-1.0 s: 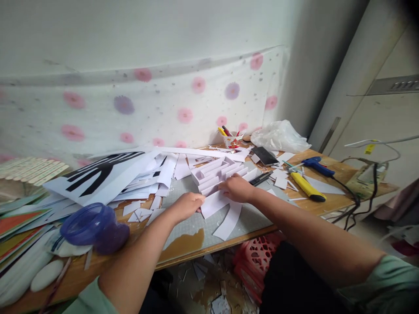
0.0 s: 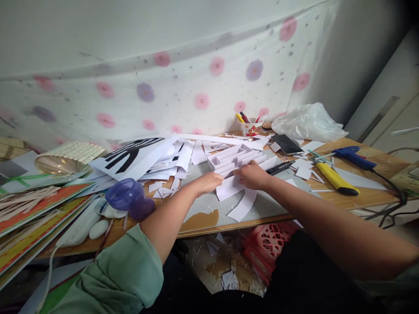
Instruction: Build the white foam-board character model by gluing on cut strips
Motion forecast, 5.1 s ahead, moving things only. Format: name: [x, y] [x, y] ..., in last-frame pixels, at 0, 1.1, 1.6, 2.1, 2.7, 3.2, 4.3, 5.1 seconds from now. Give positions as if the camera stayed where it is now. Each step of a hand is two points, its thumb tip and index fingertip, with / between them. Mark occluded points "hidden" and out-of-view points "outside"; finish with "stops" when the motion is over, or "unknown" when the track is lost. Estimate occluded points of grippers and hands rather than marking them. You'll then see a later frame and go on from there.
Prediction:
rectangular white foam-board strip: [229, 179] [232, 179] [233, 178] [230, 173] [231, 195] [233, 197] [231, 193] [226, 186]
blue hot glue gun: [352, 156] [352, 156] [348, 152] [321, 154] [296, 193] [295, 193] [295, 204] [289, 211]
left hand: [229, 181]/[225, 187] [226, 179]/[219, 186] [227, 180]/[222, 189] [221, 175]/[221, 181] [226, 196]/[227, 204] [227, 197]/[230, 205] [227, 194]/[228, 198] [223, 190]/[221, 196]
right hand: [242, 180]/[235, 177] [309, 145]/[307, 144] [343, 153]/[347, 151] [315, 168]/[314, 163] [278, 208]/[274, 205] [277, 207]/[275, 206] [280, 219]/[281, 219] [276, 228]/[272, 216]

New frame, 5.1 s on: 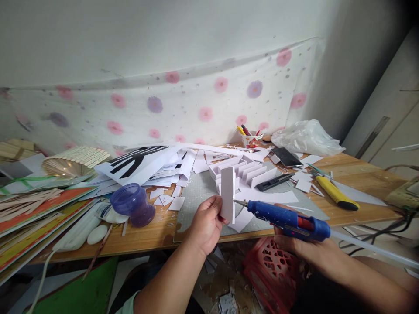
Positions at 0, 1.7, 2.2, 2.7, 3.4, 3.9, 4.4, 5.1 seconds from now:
rectangular white foam-board strip: [228, 194] [223, 191] [221, 190] [221, 189] [219, 184] [219, 183] [225, 178] [232, 185]
blue hot glue gun: [289, 221] [288, 231] [288, 232] [286, 233] [281, 231] [356, 160] [345, 164] [333, 169]
left hand: [225, 197]/[223, 203] [220, 195]/[218, 202] [218, 195]/[217, 201] [218, 193]/[217, 199] [217, 192]/[214, 196] [220, 191]/[212, 193] [213, 182]/[215, 182] [223, 188]/[226, 190]
right hand: [277, 238]/[273, 226] [278, 251]/[281, 252] [278, 251]/[275, 249] [279, 253]/[285, 255] [277, 245]/[281, 248] [338, 169]/[343, 168] unknown

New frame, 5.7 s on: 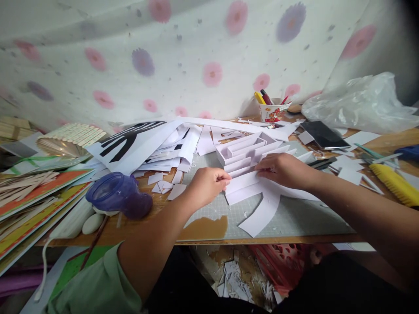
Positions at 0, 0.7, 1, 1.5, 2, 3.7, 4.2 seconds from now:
left hand: [228, 181]/[231, 183] [228, 183]/[231, 184] [229, 185]/[231, 188] [229, 185]/[230, 190] [229, 185]/[230, 188] [227, 185]/[224, 197] [227, 186]/[227, 192]

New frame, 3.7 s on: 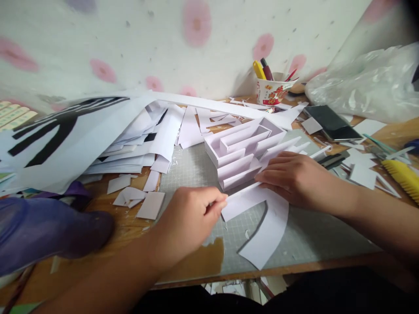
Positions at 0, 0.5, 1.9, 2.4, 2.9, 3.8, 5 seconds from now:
rectangular white foam-board strip: [242, 192] [240, 190] [240, 189] [240, 192] [238, 195] [239, 194] [244, 202]
left hand: [224, 201]/[219, 218] [222, 202]/[223, 208] [222, 204]/[222, 210] [224, 208]/[226, 195] [220, 209]/[225, 204] [218, 208]/[224, 205] [181, 235]/[183, 236]

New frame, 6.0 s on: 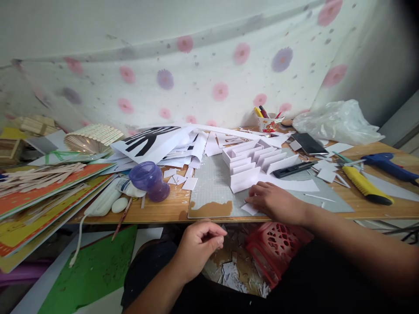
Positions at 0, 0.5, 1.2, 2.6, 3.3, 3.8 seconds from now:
thin white foam-board sliver: [319, 198] [319, 198] [319, 198] [319, 198] [317, 198] [306, 194]
left hand: [223, 238]/[225, 236] [208, 252]/[207, 256] [214, 254]/[211, 257] [213, 252]/[211, 258] [218, 258]/[218, 258] [200, 257]/[198, 260]
right hand: [253, 204]/[251, 207] [246, 212]/[236, 204] [248, 201]/[237, 198] [260, 207]/[252, 200] [321, 203]/[322, 202] [313, 194]/[316, 198]

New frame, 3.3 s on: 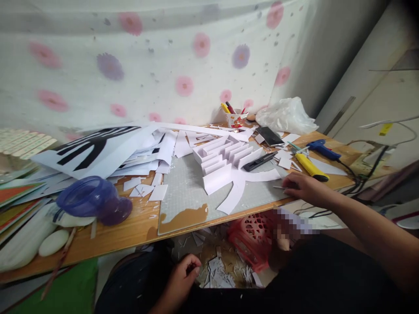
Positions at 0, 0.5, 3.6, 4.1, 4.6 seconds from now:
thin white foam-board sliver: [281, 188] [272, 185] hidden [246, 193] [239, 197]
left hand: [200, 272]/[200, 271] [179, 277]/[178, 281] [173, 267]/[174, 271] [176, 268]/[172, 276] [174, 270]/[171, 278]
right hand: [284, 191]/[285, 191] [278, 185]/[281, 188] unknown

